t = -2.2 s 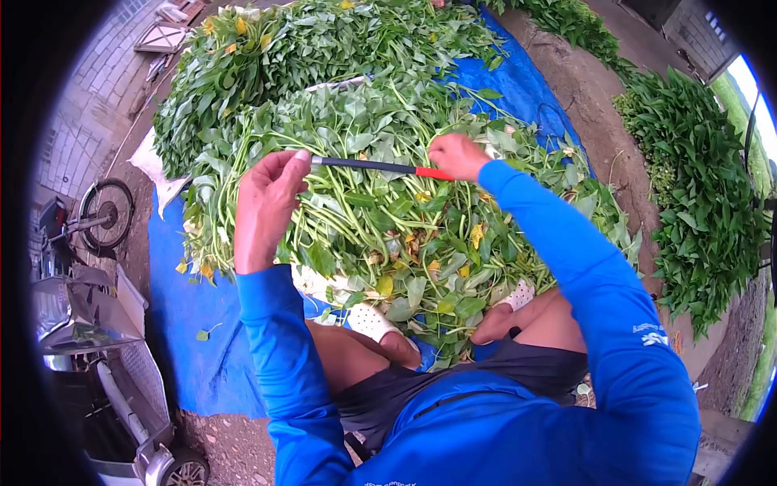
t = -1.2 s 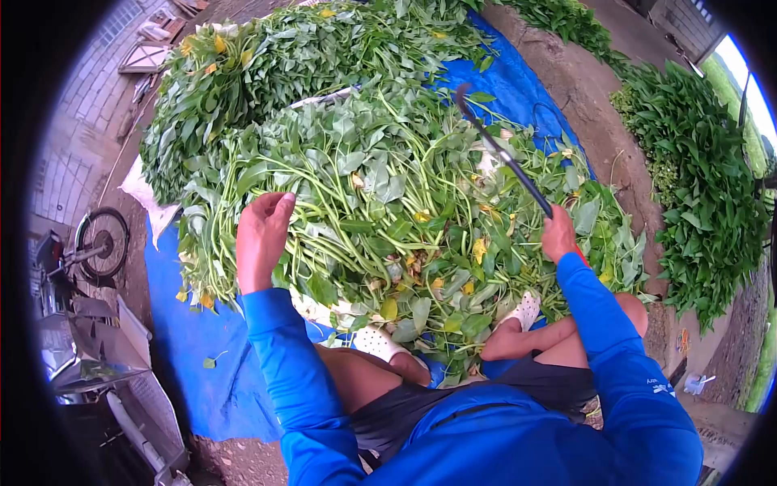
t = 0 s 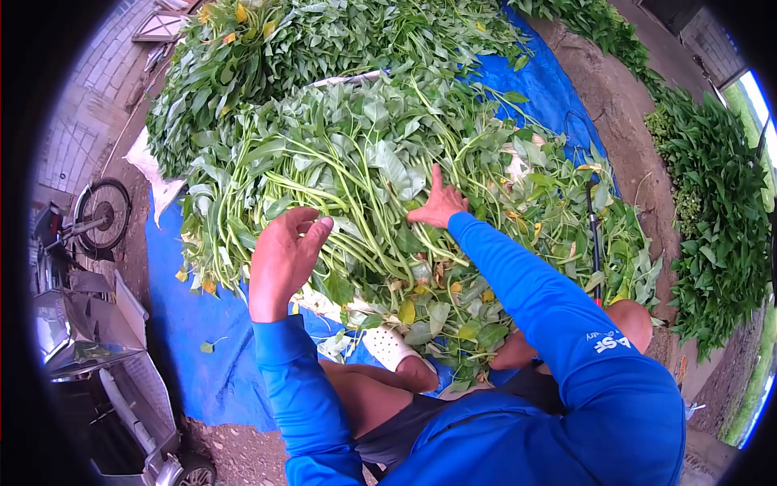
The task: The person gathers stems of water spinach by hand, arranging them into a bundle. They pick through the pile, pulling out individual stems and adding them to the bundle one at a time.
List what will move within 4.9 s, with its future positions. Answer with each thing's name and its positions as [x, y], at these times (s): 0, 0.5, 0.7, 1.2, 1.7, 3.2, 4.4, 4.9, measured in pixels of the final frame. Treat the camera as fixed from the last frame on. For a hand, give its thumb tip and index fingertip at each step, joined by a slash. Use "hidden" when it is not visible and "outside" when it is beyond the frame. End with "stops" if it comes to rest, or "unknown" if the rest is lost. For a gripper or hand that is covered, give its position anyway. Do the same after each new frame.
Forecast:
bundle of water spinach: hidden hidden hidden hidden hidden hidden [462, 257] [435, 238]
handful of water spinach: hidden hidden [216, 200] [216, 200] [216, 197] [417, 236] hidden hidden
left hand: [326, 222]/[312, 215] [222, 234]/[223, 242] [244, 247]/[253, 257] [246, 232]/[204, 213] [240, 234]/[218, 227] [417, 246]/[364, 255] [396, 255]/[408, 252] [442, 257]/[455, 251]
right hand: [410, 220]/[440, 167] [426, 207]/[448, 164] [440, 203]/[460, 164] [428, 216]/[448, 180] [425, 217]/[448, 182] [483, 249]/[486, 237] [486, 306]/[471, 284] [483, 343]/[474, 320]

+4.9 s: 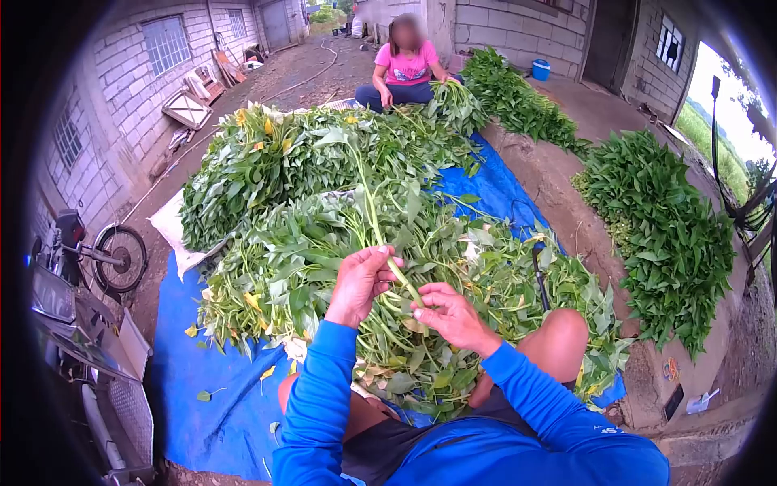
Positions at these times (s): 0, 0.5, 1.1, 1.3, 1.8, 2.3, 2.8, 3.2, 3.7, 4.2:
bundle of water spinach: [381, 243] [378, 249] [348, 236] [345, 245] [345, 258] [360, 266] [365, 270] [354, 260] [345, 259] [338, 260]
left hand: [384, 248]/[392, 251] [369, 238]/[384, 242] [342, 224]/[357, 227] [336, 232]/[355, 233] [334, 247]/[354, 246] [355, 258]/[372, 259] [357, 262]/[376, 261] [354, 255]/[368, 258] [340, 251]/[354, 253] [323, 249]/[341, 248]
right hand: [418, 312]/[413, 303] [435, 308]/[425, 311] [434, 374]/[435, 376] [423, 316]/[417, 312] [378, 300]/[362, 310] [412, 315]/[404, 327] [387, 304]/[371, 307] [385, 295]/[392, 287] [430, 335]/[431, 334] [391, 314]/[376, 319]

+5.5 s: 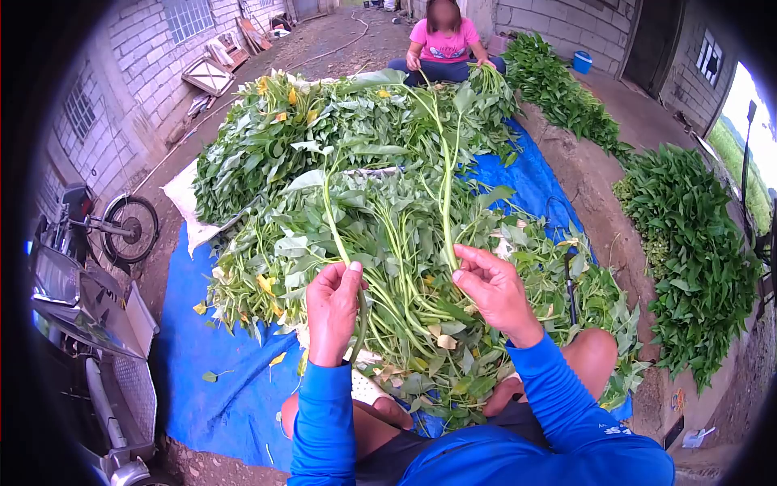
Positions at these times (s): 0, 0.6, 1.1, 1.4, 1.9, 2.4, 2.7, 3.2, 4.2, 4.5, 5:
bundle of water spinach: [345, 258] [395, 272] [360, 261] [343, 265] [301, 262] [299, 262] [299, 263] [341, 262] [309, 262] stops
water spinach stem: [447, 207] [402, 289] [384, 292] [372, 298] [336, 300] [329, 299] hidden hidden hidden hidden hidden
water spinach stem: hidden hidden hidden hidden hidden [400, 251] [435, 251] [458, 251] [343, 297] hidden hidden
water spinach stem: hidden hidden hidden hidden hidden hidden hidden hidden hidden [410, 261] [442, 245]
left hand: [356, 264]/[363, 276] [397, 264]/[414, 274] [356, 252]/[368, 267] [335, 253]/[348, 267] [301, 253]/[308, 266] [303, 256]/[313, 268] [302, 256]/[311, 269] [356, 261]/[358, 276] [319, 255]/[329, 264] stops
right hand: [455, 278]/[453, 250] [414, 301]/[404, 279] [420, 325]/[423, 309] [419, 357]/[413, 344] [404, 292]/[406, 290] [404, 274]/[413, 275] [432, 251]/[428, 241] [459, 263]/[455, 249] [443, 324]/[442, 317] [419, 282]/[420, 280] [455, 270]/[447, 257]

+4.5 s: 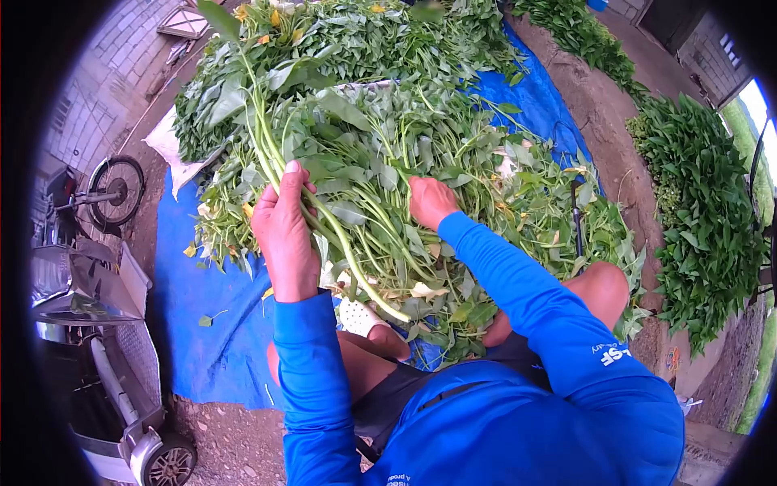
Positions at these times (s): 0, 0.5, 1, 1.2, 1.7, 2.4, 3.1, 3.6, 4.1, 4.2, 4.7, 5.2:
bundle of water spinach: [278, 176] [286, 176] [370, 181] [356, 182] [344, 182] [370, 195] [280, 182] [269, 178] [299, 178] [308, 178] [355, 185] [423, 207]
water spinach stem: [407, 174] [444, 152] [416, 181] [440, 173] [466, 154] hidden hidden hidden hidden hidden hidden hidden
water spinach stem: hidden hidden hidden hidden hidden hidden [407, 155] [440, 118] [467, 121] [465, 127] [399, 174] [495, 160]
left hand: [293, 166]/[307, 176] [301, 169]/[310, 181] [383, 178]/[388, 189] [373, 176]/[380, 190] [361, 177]/[370, 195] [388, 186]/[400, 201] [299, 164]/[315, 185] [288, 169]/[306, 189] [330, 173]/[334, 187] [341, 176]/[344, 189] [389, 174]/[391, 181] [460, 230]/[457, 228]
right hand: [416, 196]/[418, 194] [460, 181]/[451, 167] [437, 221]/[425, 197] [454, 201]/[452, 180] [514, 173]/[510, 148] [420, 237]/[417, 219] [406, 182]/[411, 178] [438, 129]/[439, 114] [479, 161]/[484, 139] [477, 170]/[479, 149] [433, 206]/[424, 192] [499, 171]/[484, 166]

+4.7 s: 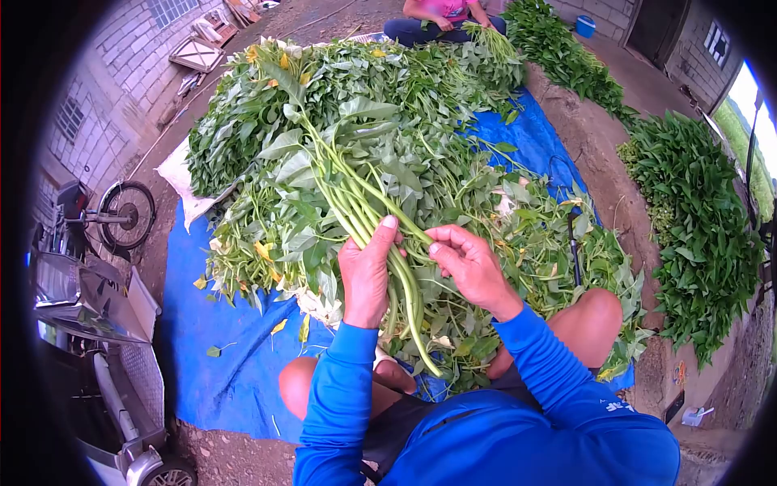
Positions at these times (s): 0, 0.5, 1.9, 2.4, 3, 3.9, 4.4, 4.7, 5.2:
bundle of water spinach: [362, 228] [422, 247] [356, 231] [320, 229] [303, 233] [252, 256] [233, 255] [265, 243] [373, 231]
water spinach stem: [401, 219] [486, 202] [413, 265] hidden hidden hidden hidden hidden hidden
water spinach stem: hidden hidden hidden hidden hidden [397, 238] [417, 198] [468, 197] [432, 222]
left hand: [392, 219]/[394, 225] [456, 267]/[453, 266] [369, 218]/[382, 225] [325, 208]/[337, 212] [307, 211]/[319, 214] [256, 225]/[267, 232] [239, 235]/[251, 243] [288, 230]/[295, 241] [405, 252]/[409, 250]
right hand: [431, 246]/[423, 234] [490, 212]/[477, 208] [463, 308]/[456, 305] [457, 330]/[451, 306] [419, 349]/[404, 328] [394, 268]/[398, 261] [436, 231]/[433, 201] [477, 217]/[471, 208] [433, 239]/[433, 219]

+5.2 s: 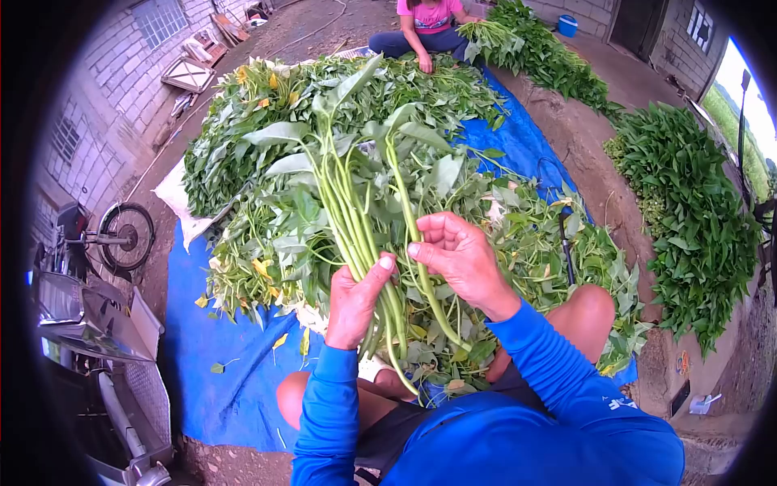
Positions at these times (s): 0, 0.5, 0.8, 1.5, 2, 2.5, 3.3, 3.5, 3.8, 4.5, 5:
bundle of water spinach: [358, 243] [375, 245] [384, 254] [370, 250] [462, 282] [408, 233] [294, 262] [284, 267] [293, 261] [312, 259] [352, 281]
water spinach stem: [413, 231] [393, 253] hidden hidden hidden hidden hidden hidden hidden hidden hidden
left hand: [389, 261]/[394, 259] [396, 266]/[401, 262] [399, 264]/[406, 264] [386, 254]/[389, 265] [456, 324]/[457, 309] [421, 265]/[401, 263] [308, 242]/[311, 262] [294, 246]/[300, 263] [305, 240]/[312, 261] [333, 248]/[334, 269] [367, 268]/[373, 280]
right hand: [414, 247]/[414, 228] [412, 266]/[412, 259] [419, 268]/[416, 255] [511, 250]/[505, 220] [459, 288]/[459, 284] [413, 231]/[398, 224] [387, 340]/[378, 331] [420, 351]/[411, 346] [407, 262]/[405, 257] [448, 201]/[439, 193] [380, 309]/[376, 299]

